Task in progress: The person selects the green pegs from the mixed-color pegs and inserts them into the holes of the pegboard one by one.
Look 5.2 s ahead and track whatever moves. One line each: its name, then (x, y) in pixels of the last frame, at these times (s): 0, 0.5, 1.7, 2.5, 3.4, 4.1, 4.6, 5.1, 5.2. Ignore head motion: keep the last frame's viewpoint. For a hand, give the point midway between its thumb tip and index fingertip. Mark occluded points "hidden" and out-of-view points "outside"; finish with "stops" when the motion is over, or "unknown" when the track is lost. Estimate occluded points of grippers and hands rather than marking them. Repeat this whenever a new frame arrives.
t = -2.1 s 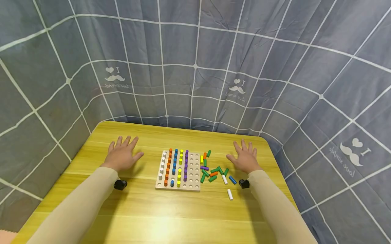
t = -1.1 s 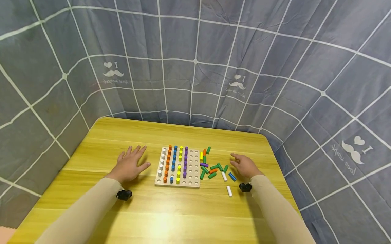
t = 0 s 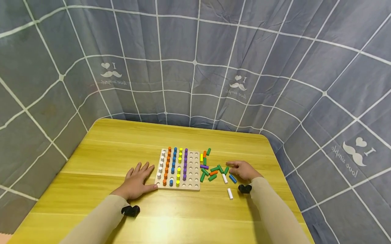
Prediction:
green wooden peg: (227, 170) (226, 171) (226, 171) (226, 171) (222, 161) (205, 152) (197, 151) stops
right hand: (226, 168) (226, 169) (225, 171) (226, 172) (223, 163) (206, 153) (197, 152) stops

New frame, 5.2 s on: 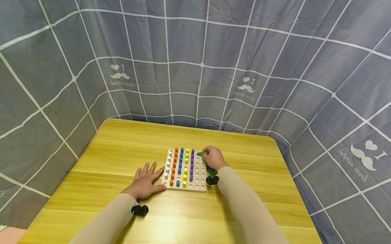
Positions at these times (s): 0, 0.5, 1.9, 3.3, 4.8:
right hand: (201, 153) (199, 152) (196, 152) (215, 155) (220, 158)

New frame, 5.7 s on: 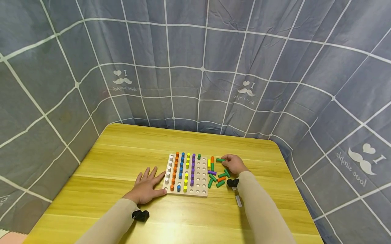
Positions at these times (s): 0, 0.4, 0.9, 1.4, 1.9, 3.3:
green wooden peg: (220, 160) (220, 159) (216, 156) (210, 157) (207, 157) (206, 158)
right hand: (220, 162) (221, 161) (216, 159) (210, 158) (207, 159) (206, 158)

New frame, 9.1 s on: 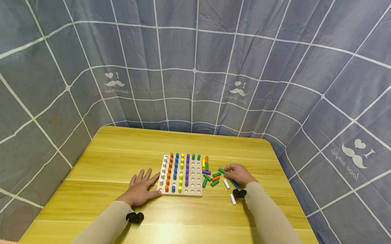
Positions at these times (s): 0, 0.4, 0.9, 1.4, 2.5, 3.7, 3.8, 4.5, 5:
green wooden peg: (222, 171) (222, 171) (222, 171) (223, 170) (216, 163) (201, 160) (201, 160) (196, 162) (195, 162)
right hand: (222, 174) (222, 174) (223, 173) (224, 173) (217, 164) (201, 161) (200, 161) (196, 162) (195, 162)

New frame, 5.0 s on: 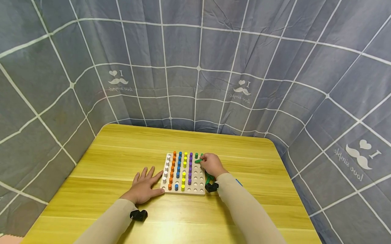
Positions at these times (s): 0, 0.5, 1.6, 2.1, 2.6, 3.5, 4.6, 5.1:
right hand: (198, 162) (198, 161) (197, 164) (197, 164) (196, 164) (195, 164) (214, 162) (221, 173)

